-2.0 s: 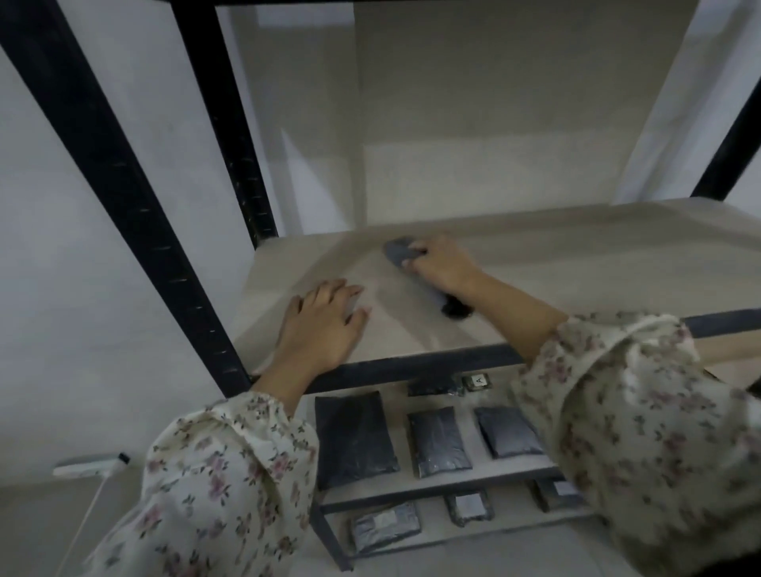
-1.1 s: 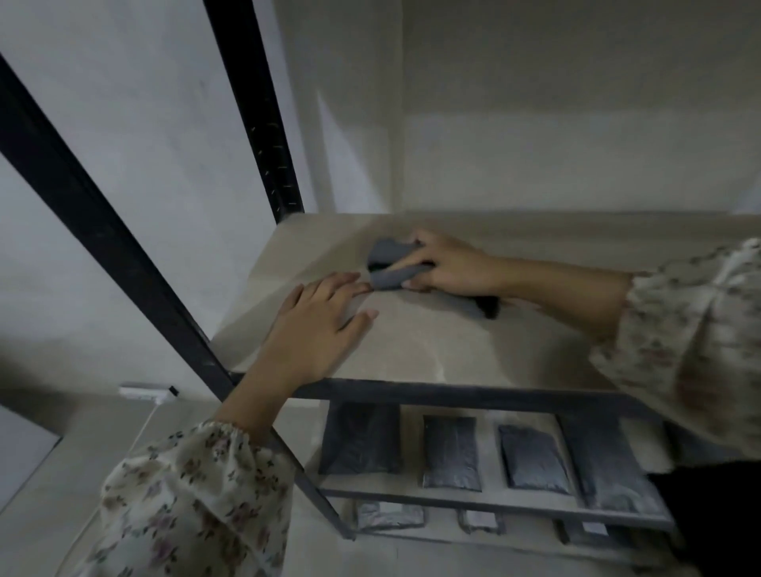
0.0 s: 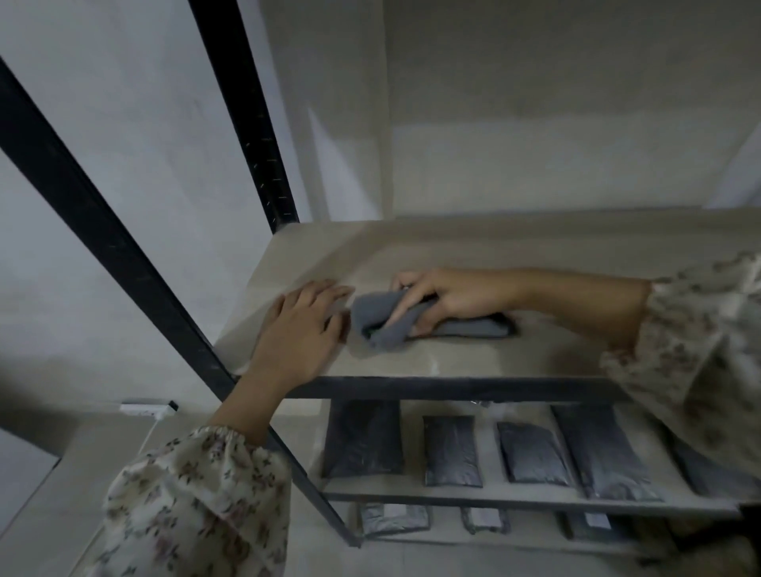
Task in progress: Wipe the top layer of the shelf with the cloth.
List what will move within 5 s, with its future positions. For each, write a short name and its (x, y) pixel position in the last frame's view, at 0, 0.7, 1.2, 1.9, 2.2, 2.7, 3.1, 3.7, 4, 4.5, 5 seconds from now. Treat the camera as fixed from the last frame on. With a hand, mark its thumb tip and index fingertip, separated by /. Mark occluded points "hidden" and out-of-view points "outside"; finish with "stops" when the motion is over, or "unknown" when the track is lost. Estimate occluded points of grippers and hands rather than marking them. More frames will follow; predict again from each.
folded gray cloth: (414, 319) (403, 265) (386, 247) (345, 243) (381, 308) (417, 306) (434, 319) (388, 331) (360, 309) (357, 261) (325, 243)
left hand: (341, 308)/(346, 286) (341, 306)/(349, 285) (355, 256)/(357, 238) (349, 261)/(356, 211) (377, 322)/(395, 289) (409, 315)/(434, 286) (411, 326)/(461, 302) (370, 307)/(374, 296) (341, 285)/(341, 287) (316, 311)/(311, 288) (319, 314)/(313, 287)
right hand: (406, 329)/(381, 326) (400, 268)/(386, 260) (385, 224)/(371, 213) (422, 340)/(422, 298) (477, 409)/(464, 313) (478, 398)/(472, 307) (478, 398)/(472, 310) (397, 340)/(390, 347) (339, 302)/(369, 287) (356, 269)/(361, 263) (323, 250)/(318, 242)

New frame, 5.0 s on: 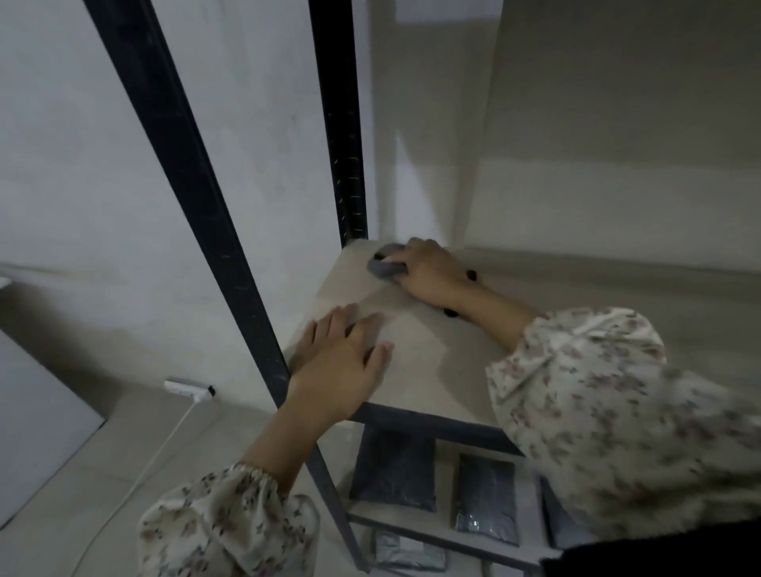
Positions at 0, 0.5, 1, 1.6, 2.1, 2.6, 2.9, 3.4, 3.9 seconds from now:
folded gray cloth: (395, 264) (373, 284) (381, 275) (340, 272) (344, 308) (355, 334) (331, 338) (353, 363) (363, 373)
left hand: (386, 338)/(380, 308) (386, 338)/(378, 306) (387, 336)/(379, 304) (370, 344)/(381, 338) (281, 324)/(288, 291) (280, 319)/(293, 289) (288, 316)/(295, 290) (311, 352)/(266, 294) (319, 369)/(280, 307)
right hand: (393, 271)/(387, 262) (376, 285)/(358, 281) (367, 276)/(347, 270) (350, 277)/(329, 273) (354, 316)/(329, 315) (348, 339)/(325, 340) (329, 346)/(304, 347) (357, 366)/(334, 379) (373, 376)/(343, 393)

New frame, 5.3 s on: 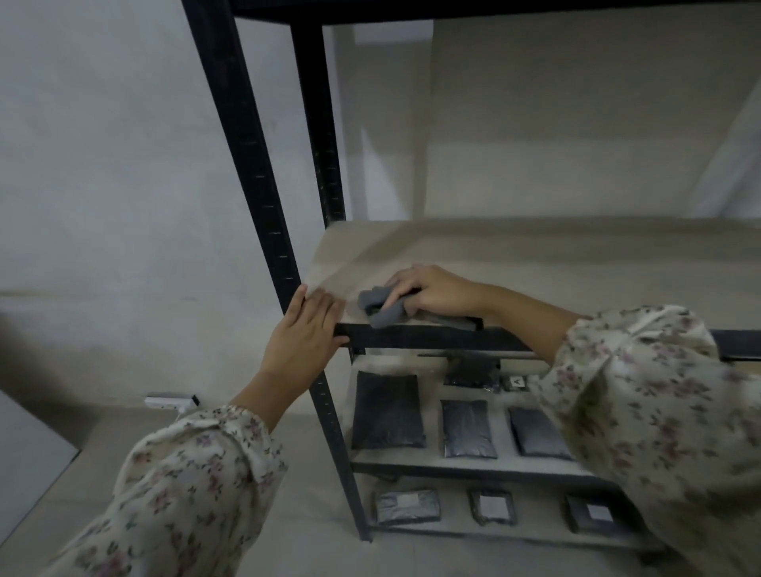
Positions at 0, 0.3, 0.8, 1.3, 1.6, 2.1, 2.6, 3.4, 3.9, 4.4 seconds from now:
folded gray cloth: (397, 309) (377, 313) (389, 281) (368, 250) (392, 280) (403, 275) (425, 328) (560, 265) (453, 290) (460, 268)
left hand: (338, 338)/(323, 299) (335, 337)/(329, 307) (367, 247)/(331, 238) (357, 269)/(363, 220) (394, 282)/(394, 261) (409, 273)/(415, 251) (436, 282)/(446, 272) (434, 290)/(425, 268) (417, 290)/(420, 264) (414, 283)/(419, 264)
right hand: (405, 306)/(379, 309) (385, 314)/(365, 322) (379, 261)/(371, 274) (456, 317)/(454, 292) (465, 360)/(456, 290) (471, 352)/(461, 287) (462, 329)/(460, 301) (548, 280)/(565, 255) (460, 304)/(441, 302) (464, 280)/(451, 287)

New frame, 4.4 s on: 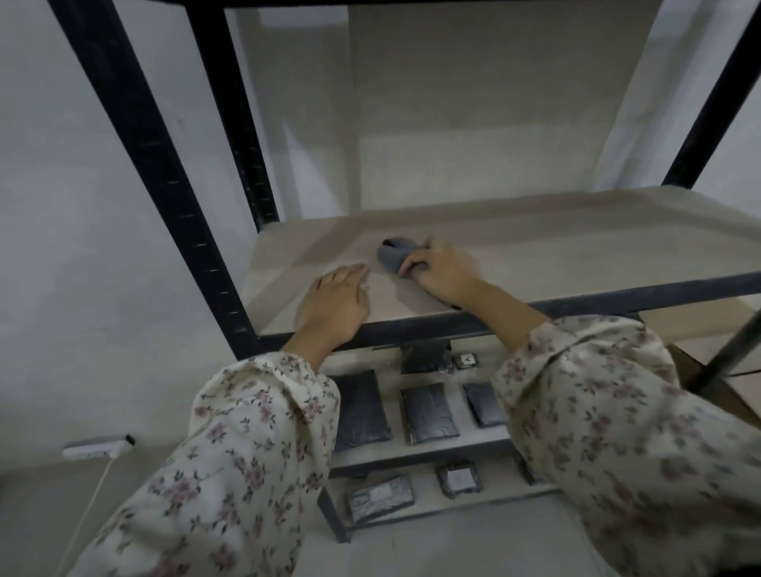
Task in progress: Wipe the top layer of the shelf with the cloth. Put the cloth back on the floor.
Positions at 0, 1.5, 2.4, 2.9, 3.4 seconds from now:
folded gray cloth: (405, 259) (664, 370) outside outside outside
left hand: (362, 280)/(364, 260) (623, 352)/(627, 355) outside outside outside
right hand: (411, 270)/(399, 279) (697, 374)/(653, 371) outside outside outside

